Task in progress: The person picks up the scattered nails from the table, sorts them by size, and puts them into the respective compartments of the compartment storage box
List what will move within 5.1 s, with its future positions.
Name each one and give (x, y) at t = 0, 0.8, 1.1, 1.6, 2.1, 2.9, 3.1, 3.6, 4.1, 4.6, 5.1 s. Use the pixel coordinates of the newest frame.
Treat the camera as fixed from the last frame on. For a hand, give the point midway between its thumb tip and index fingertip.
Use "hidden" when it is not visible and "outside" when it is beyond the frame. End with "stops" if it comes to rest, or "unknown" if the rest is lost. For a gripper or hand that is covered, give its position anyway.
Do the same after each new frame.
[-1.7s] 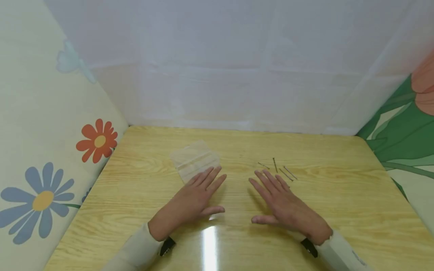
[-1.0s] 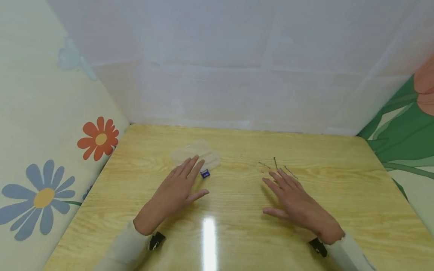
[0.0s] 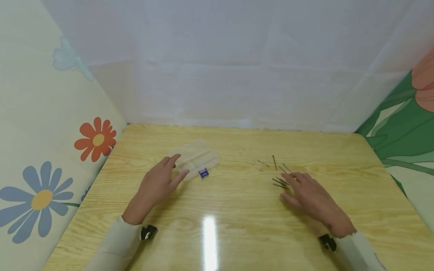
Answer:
short dark nail: (281, 181) (281, 181) (281, 181) (281, 181) (281, 181) (282, 180) (282, 179) (283, 177) (262, 175) (236, 170) (219, 163)
right hand: (275, 185) (285, 186) (284, 187) (283, 186) (281, 185) (283, 185) (283, 185) (284, 185) (265, 179) (239, 173) (223, 167)

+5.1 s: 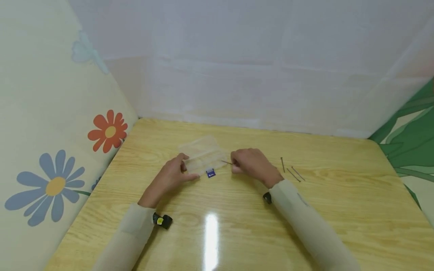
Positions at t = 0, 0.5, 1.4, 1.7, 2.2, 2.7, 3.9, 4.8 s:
short dark nail: (227, 162) (219, 160) (218, 165) stops
right hand: (230, 165) (219, 160) (248, 169) (261, 174) (277, 183) (284, 188) (288, 191) (285, 190)

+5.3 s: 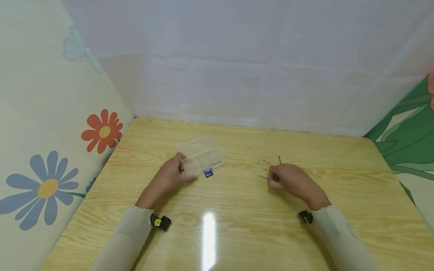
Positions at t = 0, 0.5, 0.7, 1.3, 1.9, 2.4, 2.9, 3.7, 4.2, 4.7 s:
short dark nail: (264, 178) (245, 169) (238, 164) (217, 160) (216, 163) stops
right hand: (265, 182) (247, 173) (241, 168) (220, 163) (218, 160) (236, 166) (257, 176) (276, 182) (281, 186) (284, 188)

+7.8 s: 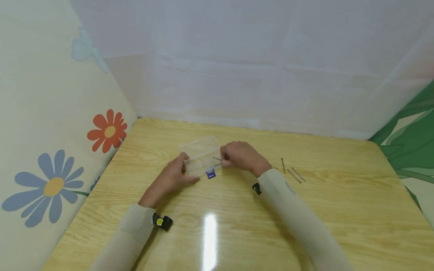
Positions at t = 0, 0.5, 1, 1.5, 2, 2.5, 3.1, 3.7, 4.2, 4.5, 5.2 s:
right hand: (218, 162) (220, 160) (233, 166) (251, 169) (272, 171) (289, 175) (294, 180) (296, 180) (296, 180) (295, 180) (285, 175)

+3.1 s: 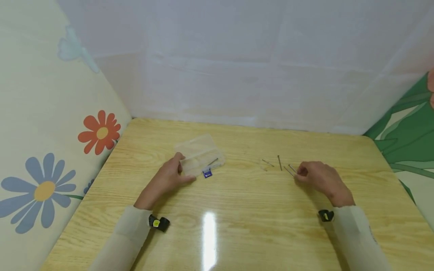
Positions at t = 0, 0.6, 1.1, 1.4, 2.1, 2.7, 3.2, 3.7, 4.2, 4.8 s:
long steel nail: (290, 172) (292, 172) (292, 171) (292, 171) (287, 171) (247, 161) (226, 158) (213, 153) (205, 157) (204, 156)
right hand: (289, 177) (291, 176) (291, 177) (291, 177) (280, 172) (248, 165) (227, 160) (215, 154) (206, 154) (222, 154)

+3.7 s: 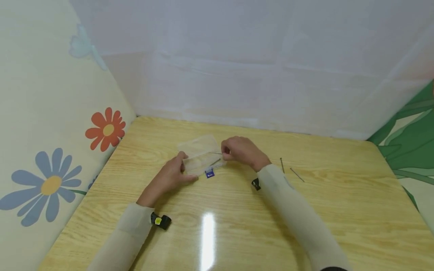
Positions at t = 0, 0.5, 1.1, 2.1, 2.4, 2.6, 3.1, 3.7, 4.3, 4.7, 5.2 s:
long steel nail: (216, 154) (209, 157) stops
long steel nail: (298, 175) (298, 175) (298, 175) (298, 175) (298, 175) (298, 175) (295, 173) (294, 174) (295, 175) (293, 175) (277, 170)
right hand: (218, 155) (210, 154) (225, 154) (274, 167) (285, 170) (290, 173) (293, 179) (293, 182) (293, 182) (291, 181) (276, 177)

